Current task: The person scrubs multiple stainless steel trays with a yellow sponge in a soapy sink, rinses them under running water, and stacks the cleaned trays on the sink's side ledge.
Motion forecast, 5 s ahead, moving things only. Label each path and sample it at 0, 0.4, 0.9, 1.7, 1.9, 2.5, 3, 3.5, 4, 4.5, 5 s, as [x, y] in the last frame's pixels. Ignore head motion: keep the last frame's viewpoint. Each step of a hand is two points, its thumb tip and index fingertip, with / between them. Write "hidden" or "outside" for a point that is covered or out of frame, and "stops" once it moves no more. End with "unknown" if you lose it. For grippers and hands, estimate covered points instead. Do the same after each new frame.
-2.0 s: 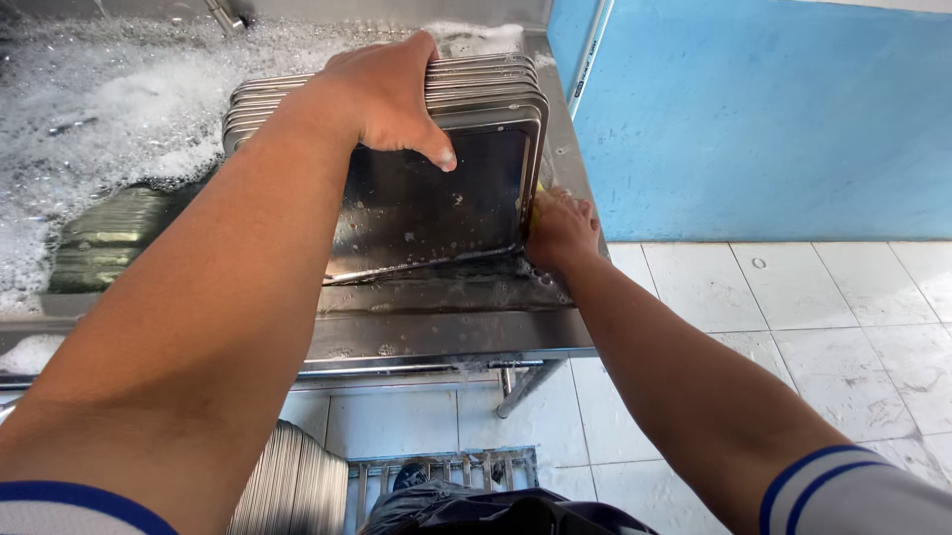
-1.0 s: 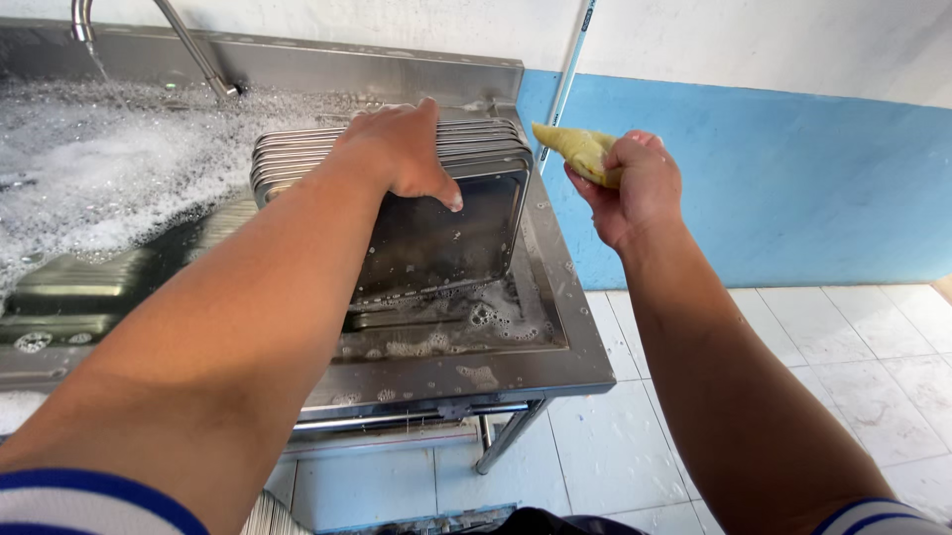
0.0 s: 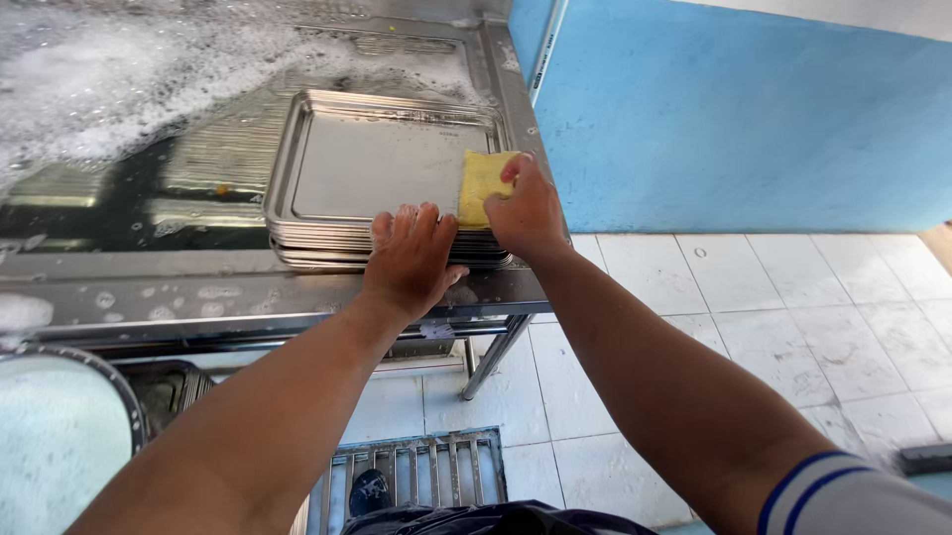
yellow sponge: [488, 187] [464, 187] [490, 183] [526, 237] [530, 241] [597, 234] [583, 231] [528, 182] [504, 150] [459, 147] [390, 149]
stack of steel trays: [390, 178] [400, 178] [404, 189] [402, 229] [401, 257] [403, 337] [384, 320] [388, 302] [410, 258] [360, 223] [315, 187]
steel tray: [390, 163] [397, 169] [402, 177] [402, 229] [401, 256] [404, 347] [387, 334] [389, 306] [410, 256] [359, 216] [310, 174]
left hand: [467, 274]/[452, 222] [315, 186]/[267, 161] [296, 226]/[303, 191] [289, 210]/[265, 192] [290, 263]/[255, 229] [201, 225]/[196, 242] [155, 253]/[176, 233] [225, 189]/[233, 216] [332, 146]/[313, 155] [273, 141]/[236, 128] [221, 193]/[165, 166]
right hand: [499, 196]/[509, 174] [490, 192]/[495, 178] [477, 194]/[534, 177] [527, 263]/[551, 233] [526, 267]/[564, 229] [595, 233]/[567, 175] [567, 231]/[552, 171] [510, 177]/[501, 184] [496, 138]/[498, 152] [454, 135]/[441, 137] [377, 151]/[398, 128]

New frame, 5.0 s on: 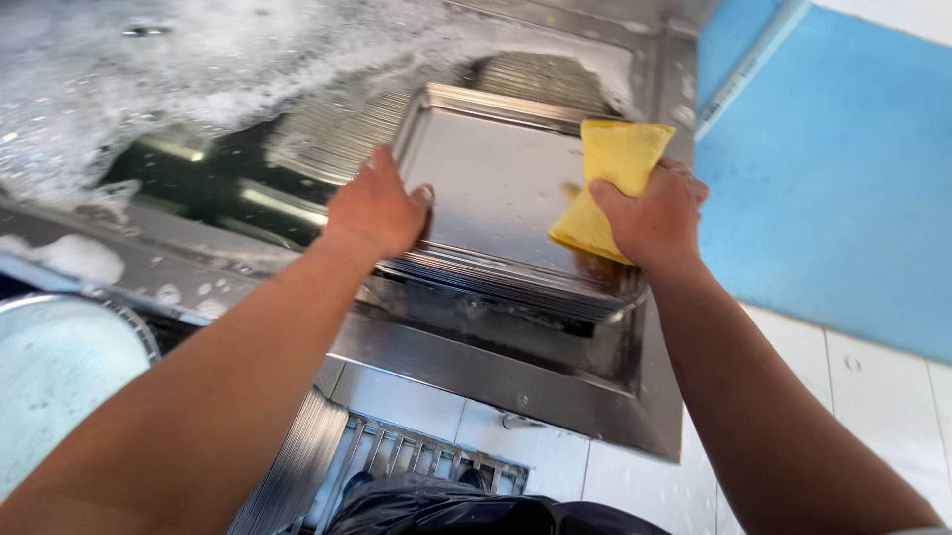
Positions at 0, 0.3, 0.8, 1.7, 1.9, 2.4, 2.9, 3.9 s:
yellow sponge: [613, 187] [473, 169] [139, 408] [627, 195] [627, 179] [592, 196] [561, 209] [839, 187]
stack of steel trays: [513, 205] [602, 253] stops
steel tray: [513, 190] [553, 203] [553, 203] [553, 203] [553, 203] [553, 203] [553, 203] [683, 154]
left hand: [424, 191]/[377, 148] [355, 208]/[314, 168] [138, 419]/[110, 407] [530, 204]/[502, 140] [521, 161]/[501, 102] [529, 144]/[513, 139] [546, 146]/[530, 135] unknown
right hand: [599, 187]/[629, 165] [465, 184]/[479, 159] [165, 410]/[127, 364] [600, 222]/[624, 169] [587, 202]/[621, 151] [550, 235]/[576, 176] [538, 250]/[567, 195] [872, 167]/[855, 147]

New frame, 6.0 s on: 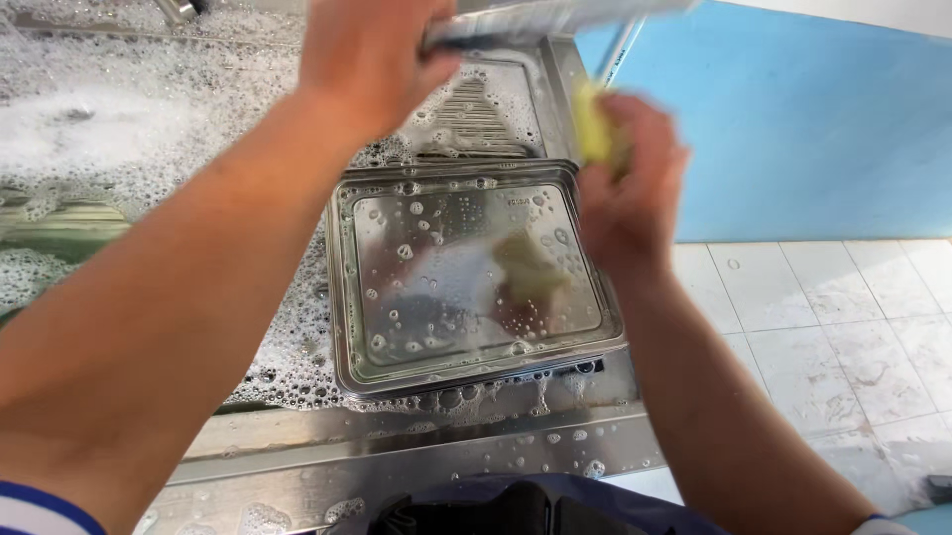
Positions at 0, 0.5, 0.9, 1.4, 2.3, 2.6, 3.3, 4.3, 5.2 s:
yellow sponge: [598, 131] [433, 248] [519, 206] [692, 167] [567, 210] [383, 305] [508, 279] [464, 218] [397, 263]
steel tray: [550, 15] [425, 138] [425, 138] [425, 138] [425, 138] [425, 138] [425, 138] hidden hidden
steel tray: [473, 272] [473, 272] [473, 272] [491, 223] [488, 278] [524, 275] hidden [444, 98] [469, 121]
left hand: [450, 81]/[427, 56] [398, 170]/[390, 171] [463, 182]/[454, 163] [475, 98]/[460, 62] [451, 182]/[406, 183] [464, 157]/[415, 180] unknown
right hand: [604, 173]/[600, 112] [398, 293]/[390, 232] [507, 238]/[496, 180] [707, 154]/[697, 127] [513, 258]/[540, 188] [407, 346]/[373, 285] [518, 320]/[506, 271] [439, 269]/[454, 202] [393, 317]/[413, 252]

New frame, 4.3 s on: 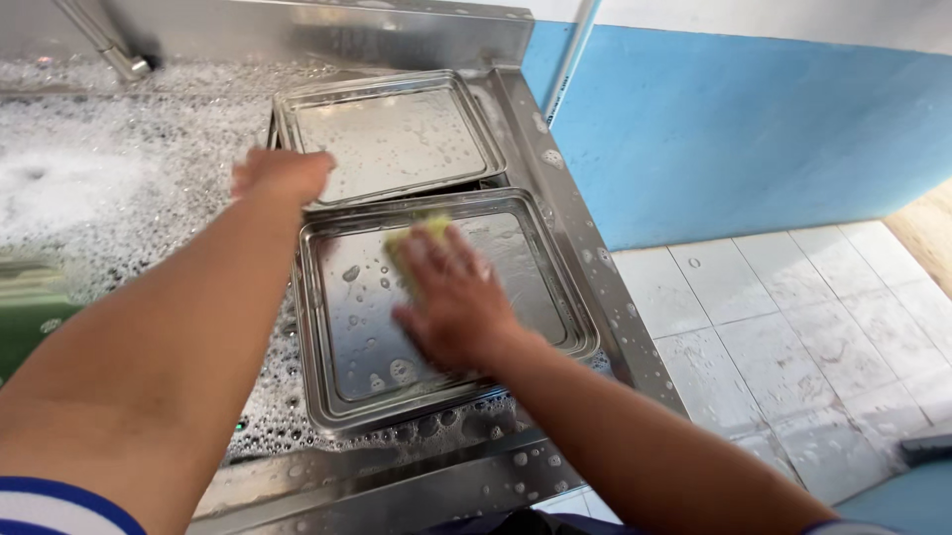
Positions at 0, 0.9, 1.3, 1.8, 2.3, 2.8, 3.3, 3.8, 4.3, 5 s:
yellow sponge: [421, 250] [360, 300] [366, 269] [578, 224] [550, 224] [443, 311] [588, 198] [458, 278] [365, 295] [403, 262]
steel tray: [390, 140] [408, 162] [408, 162] [408, 162] [408, 162] [408, 162] [408, 162] [408, 162] [408, 162] hidden
steel tray: [443, 302] [443, 302] [465, 292] [464, 295] [464, 273] [486, 267] [457, 207] [335, 139] [336, 144] [388, 175]
left hand: [337, 167]/[261, 153] [366, 216]/[356, 202] [368, 199]/[334, 170] [422, 392]/[432, 339] [395, 230]/[344, 190] [424, 203]/[353, 216] [375, 250]/[350, 230] [358, 224]/[343, 210] [306, 198]/[264, 209] [367, 216]/[360, 216]
right hand: [401, 302]/[411, 236] [361, 354]/[375, 288] [422, 317]/[395, 280] [573, 228]/[579, 213] [504, 246]/[519, 201] [474, 370]/[436, 314] [582, 230]/[591, 177] [456, 317]/[430, 266] [361, 371]/[351, 306] [370, 327]/[384, 259]

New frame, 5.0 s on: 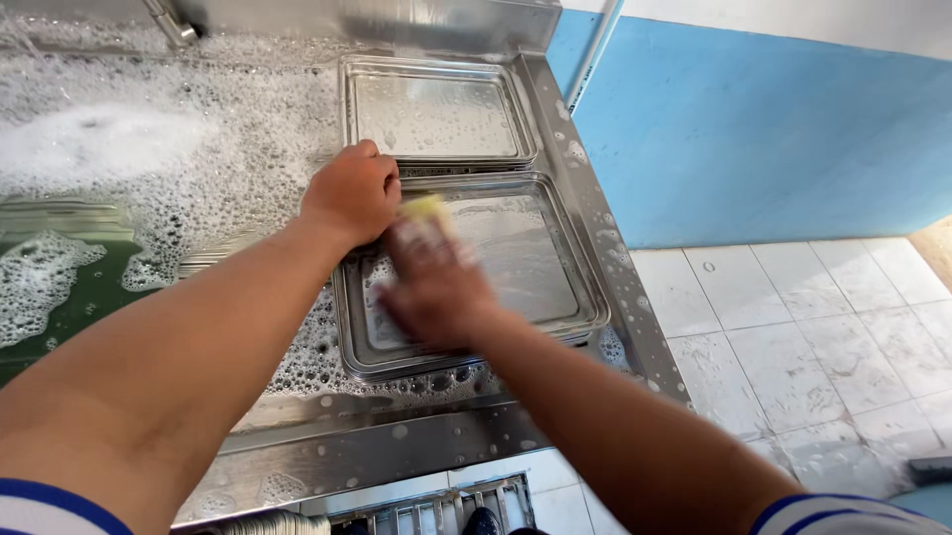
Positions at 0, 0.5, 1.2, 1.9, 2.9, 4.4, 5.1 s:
yellow sponge: [422, 224] [505, 194] [560, 186] [451, 209] [699, 168] [500, 224] [372, 223]
steel tray: [469, 267] [469, 267] [459, 269] [444, 281] [490, 253] [474, 138] [425, 111]
left hand: [391, 181]/[384, 182] [363, 210]/[327, 187] [367, 228]/[335, 257] [357, 202]/[323, 193] [307, 71]/[352, 93] [407, 165]/[377, 140] [384, 162]/[366, 143]
right hand: [388, 283]/[404, 221] [483, 233]/[484, 187] [571, 209]/[586, 194] [469, 259]/[460, 206] [693, 189]/[700, 148] [499, 265]/[512, 211] [374, 264]/[372, 210]

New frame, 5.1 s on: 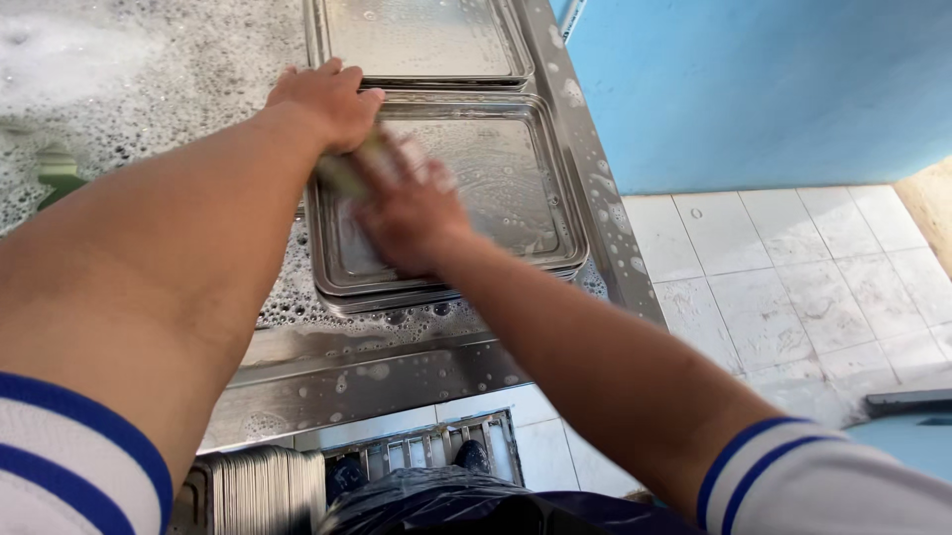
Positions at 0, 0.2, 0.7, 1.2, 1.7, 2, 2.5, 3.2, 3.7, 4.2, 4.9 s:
yellow sponge: [361, 163] [427, 190] [390, 234] [617, 119] [445, 188] [531, 209] [469, 243] [497, 202] [494, 188] [411, 221] [494, 265]
steel tray: [449, 190] [449, 190] [449, 190] [526, 162] [480, 257] [483, 253] [507, 172] [439, 54] [434, 37] stops
left hand: [374, 98]/[355, 76] [370, 102]/[359, 94] [356, 114]/[348, 94] [372, 176]/[385, 147] [451, 371]/[469, 238] [442, 200]/[388, 165] [417, 114]/[390, 167] [397, 120]/[391, 62] [398, 92]/[361, 30] [381, 134]/[359, 104] [376, 116]/[333, 96]
right hand: [364, 207]/[362, 149] [423, 228]/[432, 175] [440, 248]/[403, 220] [646, 99]/[609, 94] [449, 251]/[447, 195] [503, 254]/[506, 202] [505, 290]/[473, 238] [509, 250]/[494, 206] [483, 240]/[484, 182] [398, 278]/[403, 219] [509, 283]/[504, 265]

